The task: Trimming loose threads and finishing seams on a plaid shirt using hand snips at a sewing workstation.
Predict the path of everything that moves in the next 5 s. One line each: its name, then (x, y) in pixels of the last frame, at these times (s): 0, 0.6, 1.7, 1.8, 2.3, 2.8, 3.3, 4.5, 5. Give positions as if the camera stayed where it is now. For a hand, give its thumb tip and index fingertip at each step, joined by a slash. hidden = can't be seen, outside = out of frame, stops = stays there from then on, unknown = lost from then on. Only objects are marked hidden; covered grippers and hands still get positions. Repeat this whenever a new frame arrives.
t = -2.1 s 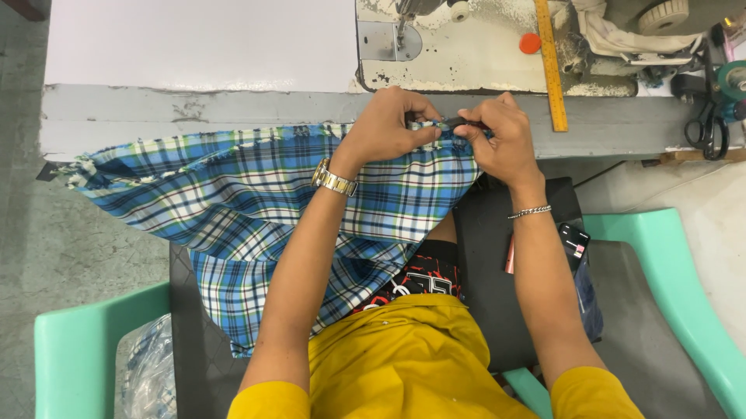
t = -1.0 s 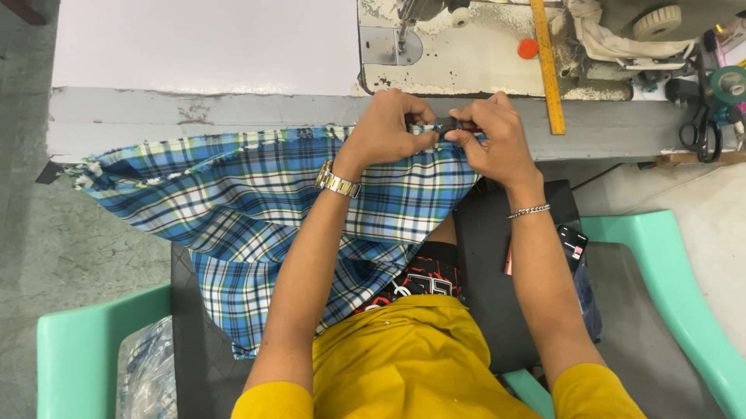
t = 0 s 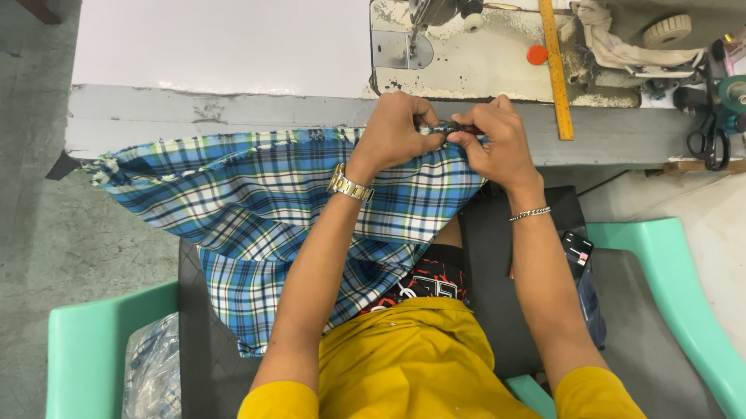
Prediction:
blue plaid shirt: (280, 215) (279, 216) (281, 224) (277, 226) (277, 229) (293, 223) (357, 217) (284, 228) (285, 231)
dark thread snips: (459, 128) (455, 127) (470, 115) (474, 116) (475, 110) (459, 80) (442, 118) (461, 113) (455, 113)
left hand: (444, 136)/(439, 129) (444, 138)/(434, 132) (423, 136)/(423, 128) (424, 134)/(422, 129) (427, 126)/(413, 140) (428, 134)/(424, 127) (421, 128)/(419, 127) (420, 132)/(420, 128) (419, 138)/(418, 130)
right hand: (443, 137)/(457, 126) (438, 138)/(455, 125) (447, 120)/(458, 115) (451, 117)/(461, 116) (452, 111)/(469, 132) (438, 89)/(452, 83) (428, 126)/(426, 120) (431, 115)/(432, 111) (431, 113)/(432, 111)

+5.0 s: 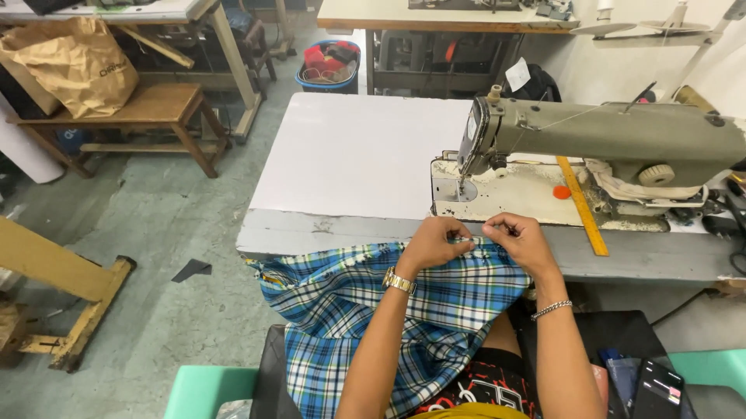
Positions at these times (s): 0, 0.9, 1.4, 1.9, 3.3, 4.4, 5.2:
blue plaid shirt: (364, 317) (409, 312) (411, 312) (412, 313) (410, 313) (403, 322) (389, 315)
dark thread snips: (501, 229) (505, 232) (495, 240) (495, 242) (489, 243) (495, 244) (485, 236)
left hand: (474, 246)/(473, 241) (477, 251)/(476, 247) (473, 245)/(477, 248) (470, 243)/(479, 249) (468, 250)/(473, 248) (461, 244)/(465, 234) (390, 414)/outside
right hand: (482, 229)/(483, 228) (487, 232)/(493, 229) (478, 245)/(488, 237) (479, 246)/(488, 237) (476, 247)/(484, 240) (479, 244)/(489, 246) (474, 241)/(484, 235)

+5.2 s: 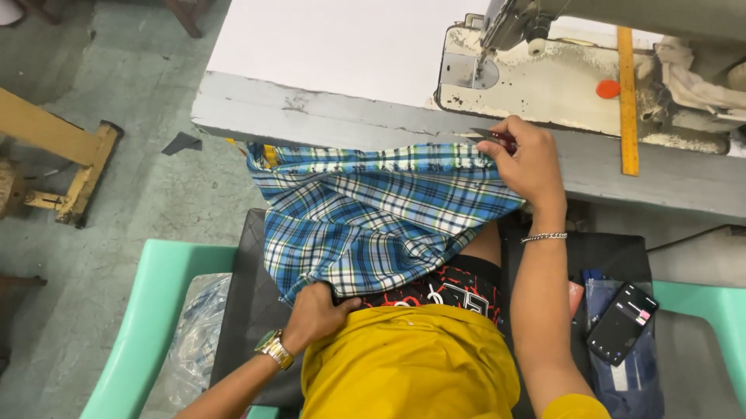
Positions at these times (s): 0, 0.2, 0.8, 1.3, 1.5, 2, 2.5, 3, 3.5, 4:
blue plaid shirt: (367, 215) (368, 216) (390, 227) (386, 237) (385, 238) (371, 217) (375, 219) (376, 221) (378, 207) (385, 199)
dark thread snips: (492, 137) (494, 140) (493, 148) (492, 155) (494, 160) (524, 148) (533, 143) (531, 146) stops
left hand: (359, 305)/(329, 314) (340, 305)/(327, 313) (399, 170)/(403, 149) (379, 212)/(381, 207) (346, 221)/(347, 217) (237, 149)/(242, 149) (263, 152)/(259, 172) (382, 302)/(359, 299) (378, 258)/(368, 246) (381, 235)/(377, 227)
right hand: (477, 142)/(492, 136) (478, 141)/(491, 136) (470, 160)/(483, 150) (466, 175)/(480, 158) (471, 170)/(486, 167) (493, 147)/(502, 155) (507, 136)/(515, 149) (504, 135)/(513, 150) (502, 135)/(512, 151) (498, 138)/(507, 151)

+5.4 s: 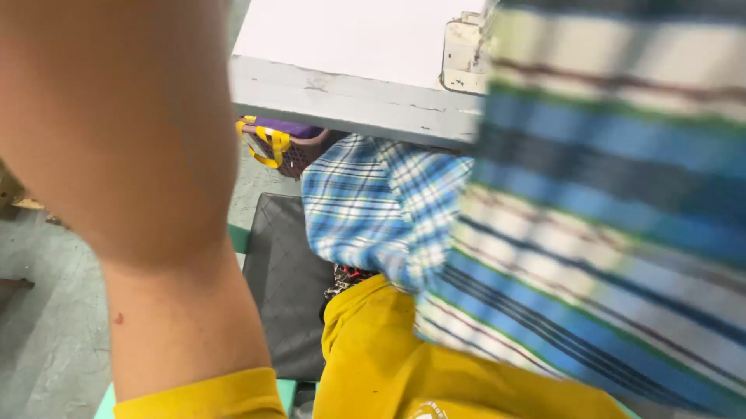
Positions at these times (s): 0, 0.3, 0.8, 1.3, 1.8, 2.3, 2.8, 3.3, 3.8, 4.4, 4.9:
blue plaid shirt: (571, 221) (511, 185) (404, 180) (400, 189) (392, 188) (396, 190) (398, 188) (394, 189) (394, 190) (395, 190) (397, 196)
dark thread snips: hidden hidden (557, 118) (496, 121) (482, 143) (496, 155) (504, 114) (497, 111) (494, 111) (491, 110) (485, 102)
left hand: (299, 48)/(306, 43) (296, 38)/(292, 45) (246, 33)/(235, 43) (267, 55)/(250, 62) (395, 49)/(394, 43) (479, 104)/(471, 107) (481, 108)/(479, 111) (475, 113)/(485, 108) (476, 115)/(483, 108) (477, 115)/(480, 106) (478, 113)/(477, 102)

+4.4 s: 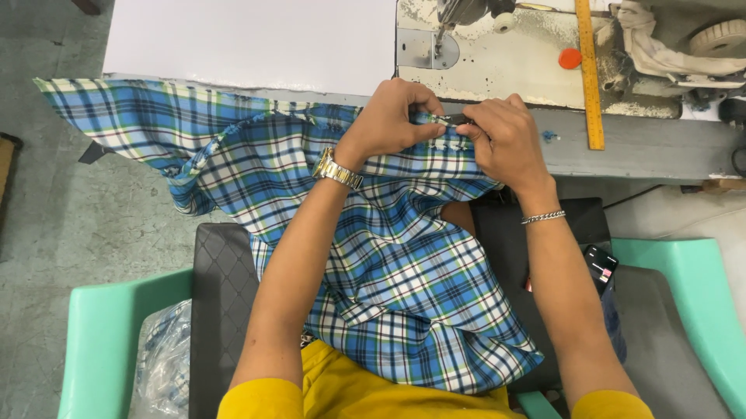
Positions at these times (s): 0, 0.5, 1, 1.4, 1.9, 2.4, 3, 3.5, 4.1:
blue plaid shirt: (352, 227) (356, 232) (355, 233) (353, 235) (352, 230) (355, 234) (353, 248) (355, 240) (350, 236)

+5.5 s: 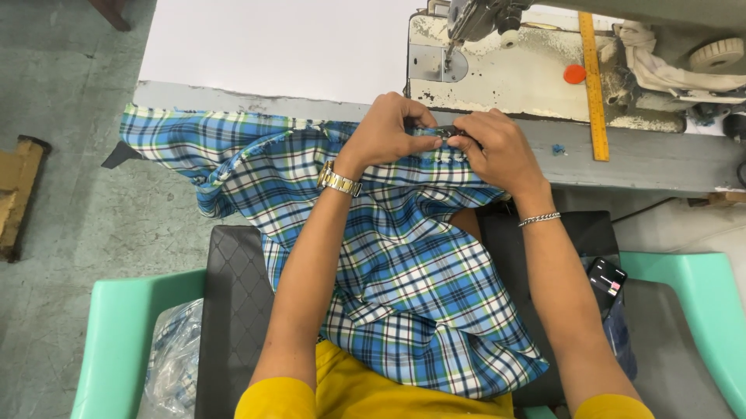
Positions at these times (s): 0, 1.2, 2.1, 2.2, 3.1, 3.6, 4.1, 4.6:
blue plaid shirt: (357, 239) (371, 242) (328, 181) (338, 183) (370, 239) (366, 236) (361, 223) (369, 229)
dark thread snips: (450, 132) (451, 128) (455, 116) (456, 115) (458, 125) (455, 117) (445, 116) (448, 115)
left hand: (444, 144)/(441, 135) (441, 137)/(434, 139) (440, 139)/(440, 135) (441, 138)/(430, 137) (449, 135)/(442, 131) (447, 131)/(442, 124) (430, 132)/(428, 126) (430, 129)/(426, 128)
right hand: (449, 139)/(450, 130) (449, 143)/(451, 120) (411, 128)/(411, 118) (438, 128)/(438, 119) (447, 137)/(452, 120) (443, 129)/(446, 115) (439, 129)/(445, 119) (433, 127)/(435, 111)

